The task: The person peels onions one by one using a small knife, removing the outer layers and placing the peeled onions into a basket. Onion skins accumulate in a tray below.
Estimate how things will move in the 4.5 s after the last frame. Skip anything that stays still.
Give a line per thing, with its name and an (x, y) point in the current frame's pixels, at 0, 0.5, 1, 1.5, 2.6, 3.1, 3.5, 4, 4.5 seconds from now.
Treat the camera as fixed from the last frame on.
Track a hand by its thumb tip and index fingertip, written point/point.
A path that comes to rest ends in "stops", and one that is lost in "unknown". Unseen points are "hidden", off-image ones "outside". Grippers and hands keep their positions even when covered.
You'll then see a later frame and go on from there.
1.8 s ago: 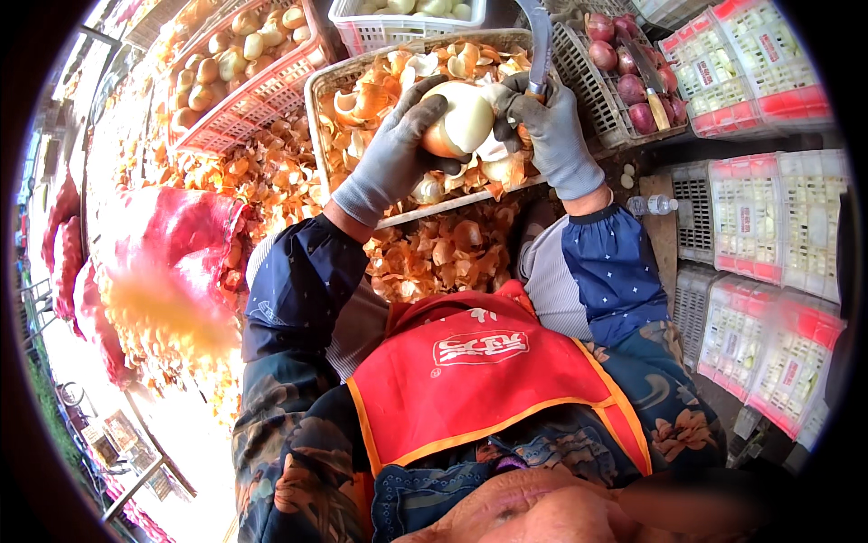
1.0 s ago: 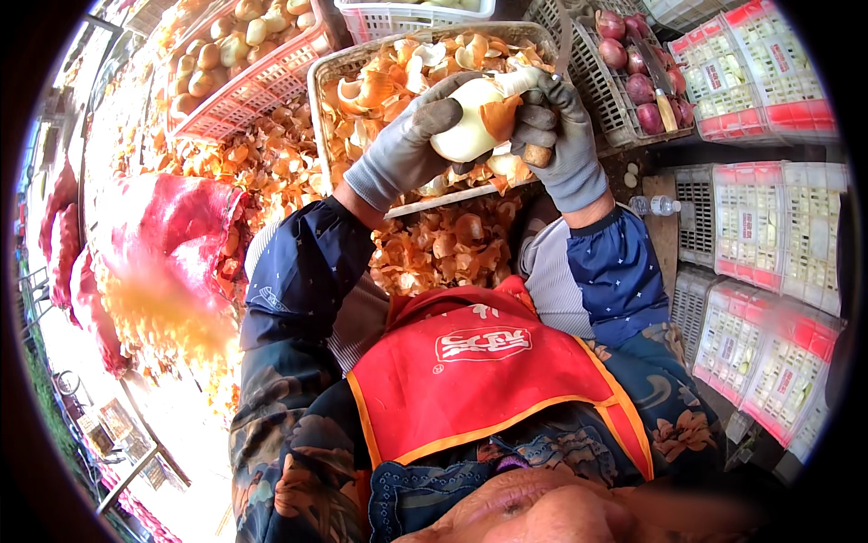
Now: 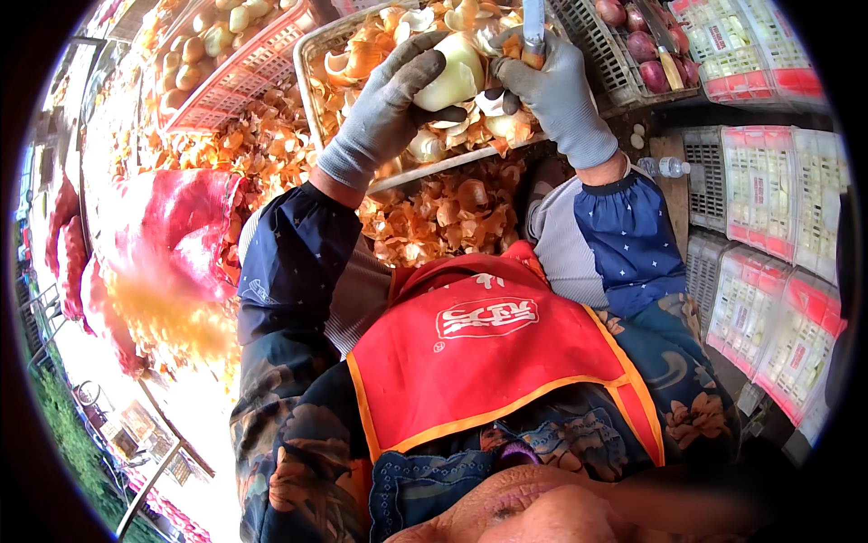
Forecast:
large yellow onion: (449, 73) (443, 72) (430, 67) (433, 73) (441, 69) (459, 66) (462, 74) (445, 67) (404, 43)
small curved knife: (534, 27) (499, 38) (473, 63) (530, 24) (536, 33) (569, 67) (616, 30) (489, 30) (620, 9)
left hand: (426, 51)/(446, 36) (436, 57)/(436, 41) (430, 57)/(418, 42) (407, 49)/(440, 40) (455, 74)/(450, 37) (405, 46)/(475, 41) (441, 68)/(466, 43) (467, 90)/(438, 41) (354, 35)/(412, 28)
right hand: (496, 62)/(494, 44) (474, 73)/(493, 58) (449, 100)/(464, 48) (487, 49)/(488, 32) (485, 68)/(486, 55) (587, 38)/(577, 16) (608, 12)/(605, 14) (472, 58)/(492, 43) (600, 20)/(578, 11)

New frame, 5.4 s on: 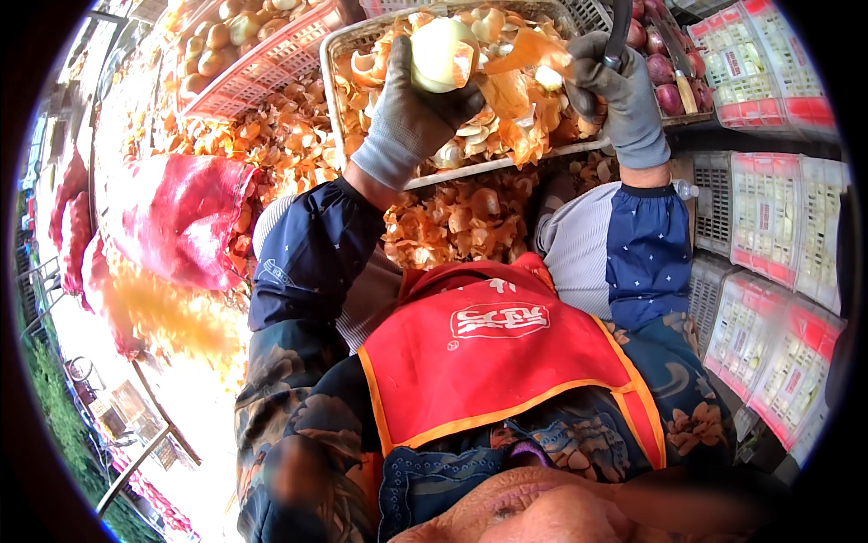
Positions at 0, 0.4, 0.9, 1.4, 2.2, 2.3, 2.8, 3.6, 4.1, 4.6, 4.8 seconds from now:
large yellow onion: (442, 54) (451, 56) (448, 56) (464, 73) (454, 78) (452, 82) (434, 61) outside hidden hidden hidden
small curved knife: (618, 34) (521, 40) (505, 43) (493, 89) (483, 74) (500, 78) (505, 57) (487, 36) (461, 48) (442, 55) (443, 57)
left hand: (395, 39)/(454, 40) (404, 41)/(454, 43) (454, 77)/(430, 18) (481, 111)/(455, 36) (480, 115)/(448, 58) (478, 119)/(445, 56) (440, 99)/(430, 33) outside (284, 29)/(269, 27) (220, 68)/(207, 54) (224, 65)/(204, 51)
right hand: (595, 69)/(574, 57) (493, 73)/(502, 78) (515, 75)/(513, 42) (500, 107)/(527, 76) (497, 85)/(517, 74) (502, 84)/(516, 75) (520, 65)/(512, 104) (501, 44)/(479, 78) (473, 54)/(461, 83) (447, 56)/(445, 84) (450, 57)/(445, 85)

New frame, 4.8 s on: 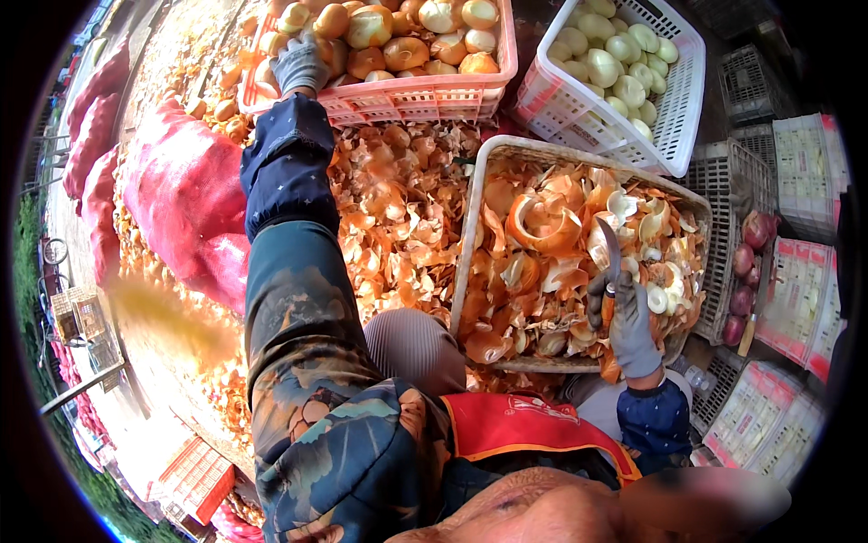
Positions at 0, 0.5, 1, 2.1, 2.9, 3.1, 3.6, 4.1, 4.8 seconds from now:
yellow onion: (309, 54) (563, 186) (636, 342) (616, 329) (629, 335) (631, 346) (628, 314) (634, 335) (636, 329)
small curved knife: (612, 261) (670, 275) (659, 349) (655, 322) (683, 337) (700, 350) (706, 340) (695, 314) (693, 317)
left hand: (325, 59)/(307, 28) (566, 208)/(569, 153) (632, 376)/(649, 321) (605, 350)/(627, 314) (618, 351)/(646, 314) (625, 364)/(657, 328) (623, 320)/(635, 289) (629, 368)/(640, 296) (641, 360)/(647, 283)
right hand: (622, 276)/(595, 288) (636, 297)/(642, 276) (646, 367)/(667, 351) (632, 350)/(648, 331) (667, 343)/(672, 337) (687, 349)/(685, 348) (689, 345)/(678, 327) (668, 324)/(664, 307) (671, 350)/(674, 332)

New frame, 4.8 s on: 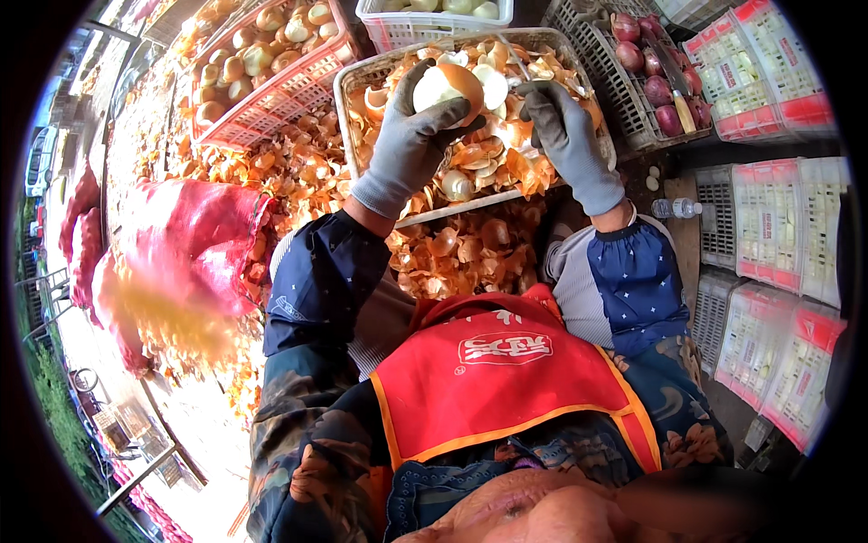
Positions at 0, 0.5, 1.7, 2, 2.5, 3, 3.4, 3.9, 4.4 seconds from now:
yellow onion: (448, 94) (427, 91) (489, 116) (484, 122) (475, 106) (481, 124) (477, 108) (465, 88) (431, 26)
small curved knife: (522, 71) (475, 119) (557, 85) (527, 129) (596, 72) (502, 105) (539, 83) (540, 59) (540, 39)
left hand: (456, 103)/(441, 67) (444, 94)/(425, 72) (505, 150)/(482, 82) (497, 128)/(488, 100) (490, 129)/(472, 80) (496, 150)/(482, 89) (495, 135)/(474, 80) (430, 81)/(465, 66) (405, 6)/(428, 11)
right hand: (527, 107)/(526, 98) (496, 142)/(495, 122) (518, 117)/(521, 114) (514, 126)/(518, 116) (563, 83)/(557, 76) (504, 133)/(513, 109) (508, 102)/(521, 95) (504, 98)/(509, 72) (507, 67)/(499, 67)

